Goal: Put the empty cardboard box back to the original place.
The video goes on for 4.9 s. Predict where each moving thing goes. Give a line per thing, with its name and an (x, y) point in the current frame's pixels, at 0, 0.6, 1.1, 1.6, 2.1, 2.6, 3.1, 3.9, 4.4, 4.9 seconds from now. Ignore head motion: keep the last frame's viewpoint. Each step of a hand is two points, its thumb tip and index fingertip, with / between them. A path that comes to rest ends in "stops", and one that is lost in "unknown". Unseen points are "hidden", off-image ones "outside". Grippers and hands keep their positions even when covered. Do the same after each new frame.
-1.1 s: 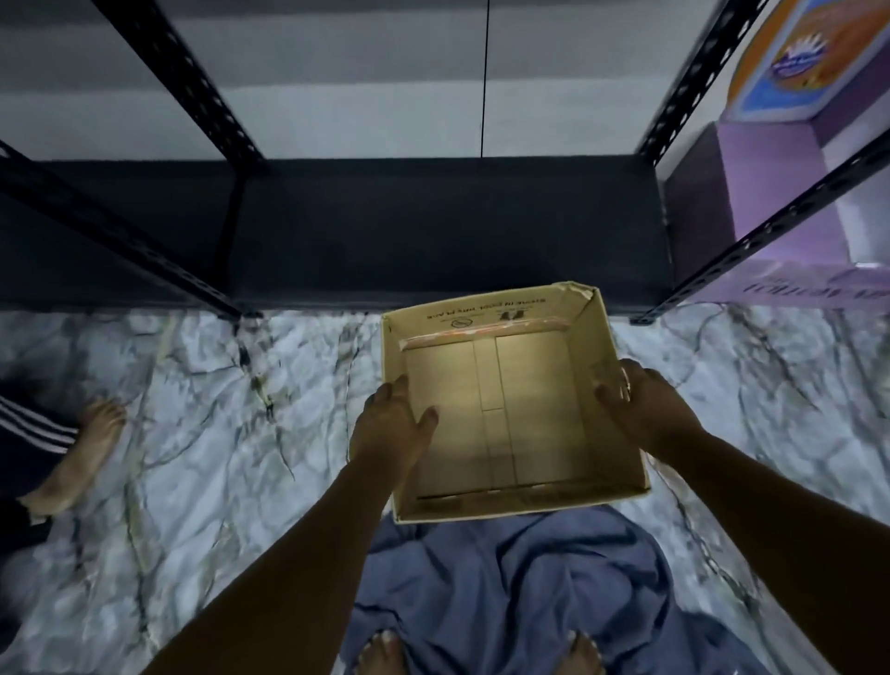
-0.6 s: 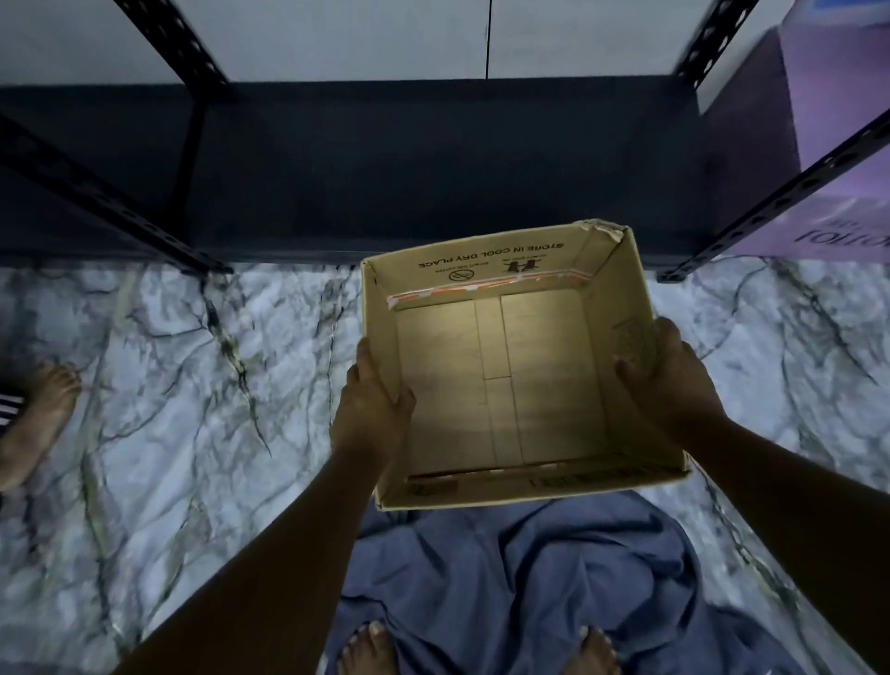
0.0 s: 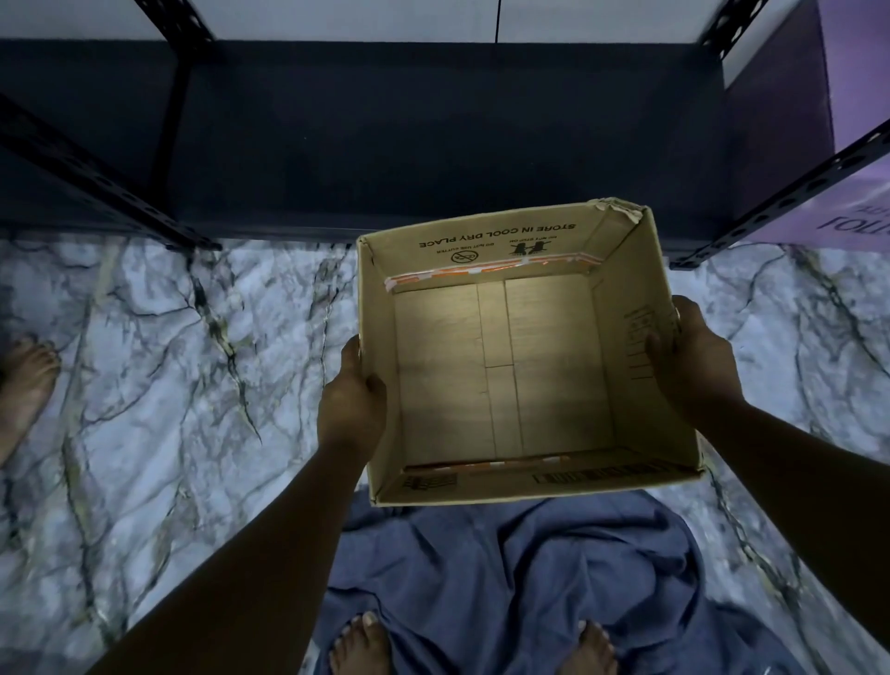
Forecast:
left hand: (364, 375)/(353, 329) (352, 367)/(344, 329) (264, 351)/(269, 291) outside unknown
right hand: (650, 331)/(661, 305) (676, 329)/(665, 302) (755, 343)/(738, 280) unknown

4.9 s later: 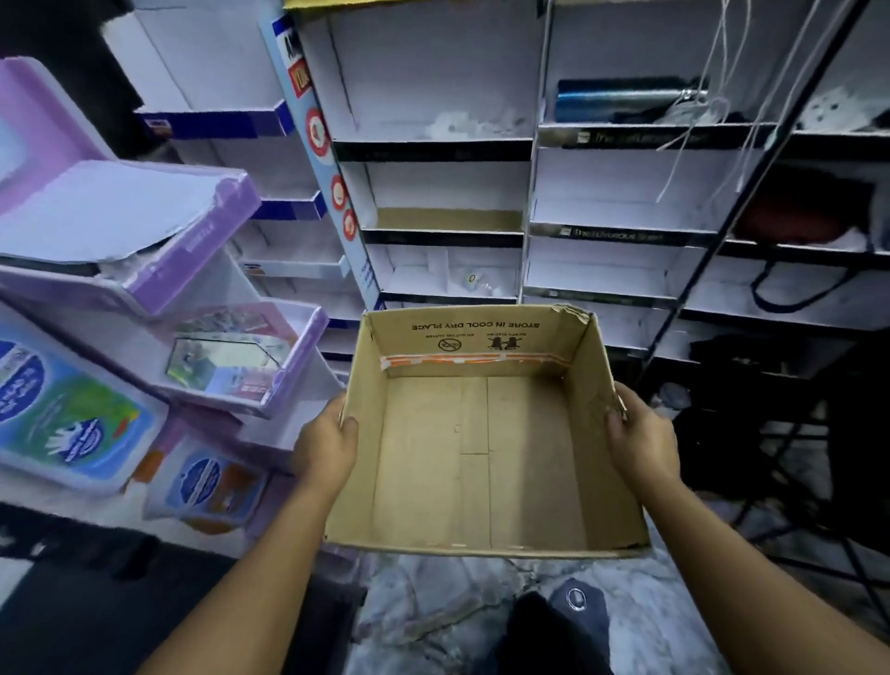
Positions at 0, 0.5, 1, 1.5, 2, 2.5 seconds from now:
empty brown cardboard box: (483, 434) (493, 365) (484, 379) (485, 401) (483, 408) (484, 411)
left hand: (348, 418)/(350, 396) (389, 350)/(388, 335) (413, 360)/(410, 350) (428, 389)/(428, 375) (431, 397)/(432, 385) (433, 401)/(431, 388)
right hand: (611, 410)/(605, 391) (594, 354)/(593, 336) (559, 379)/(563, 367) (543, 401)/(545, 393) (535, 410)/(539, 401) (536, 412)/(538, 405)

